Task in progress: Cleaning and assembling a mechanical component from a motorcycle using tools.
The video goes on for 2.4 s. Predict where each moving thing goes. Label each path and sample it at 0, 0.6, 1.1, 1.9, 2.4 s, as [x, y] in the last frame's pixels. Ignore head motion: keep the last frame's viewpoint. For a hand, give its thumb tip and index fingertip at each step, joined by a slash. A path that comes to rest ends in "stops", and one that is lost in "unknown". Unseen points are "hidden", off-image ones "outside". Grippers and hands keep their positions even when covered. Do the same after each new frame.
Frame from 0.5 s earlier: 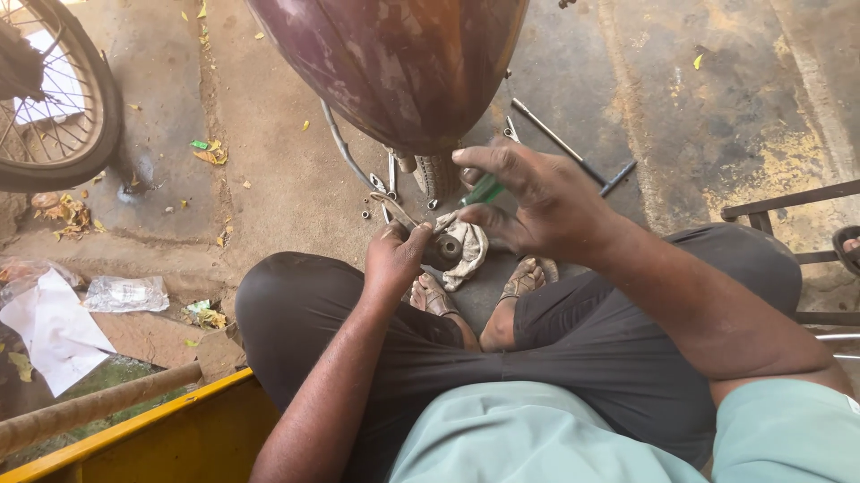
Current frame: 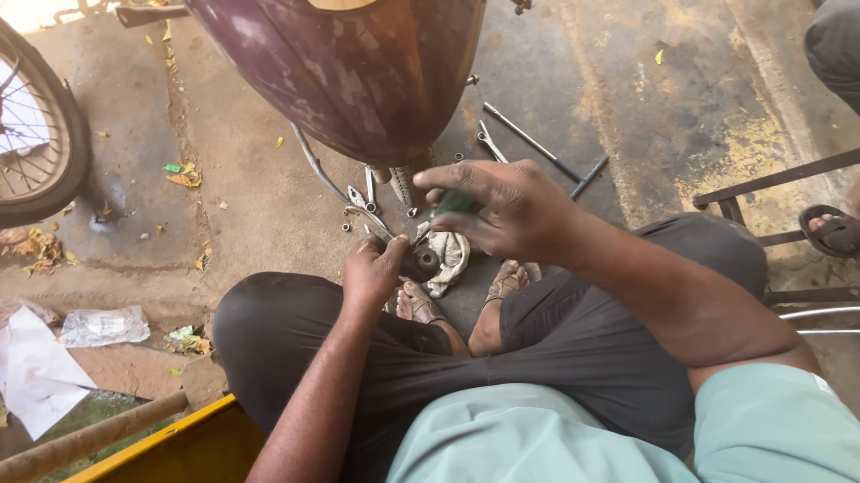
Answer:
green-handled screwdriver: [441, 215] [443, 223] [442, 225] [402, 246] [408, 256]
metal motorcycle part with lever and cable: [380, 231] [358, 230] [331, 228] [298, 226] [301, 228]
left hand: [402, 237]/[404, 248] [383, 228]/[378, 244] [352, 230]/[349, 255] [317, 230]/[316, 253] [323, 229]/[319, 252]
right hand: [436, 232]/[415, 186] [456, 234]/[462, 207] [459, 239]/[453, 212] [411, 265]/[416, 242] [409, 266]/[417, 239]

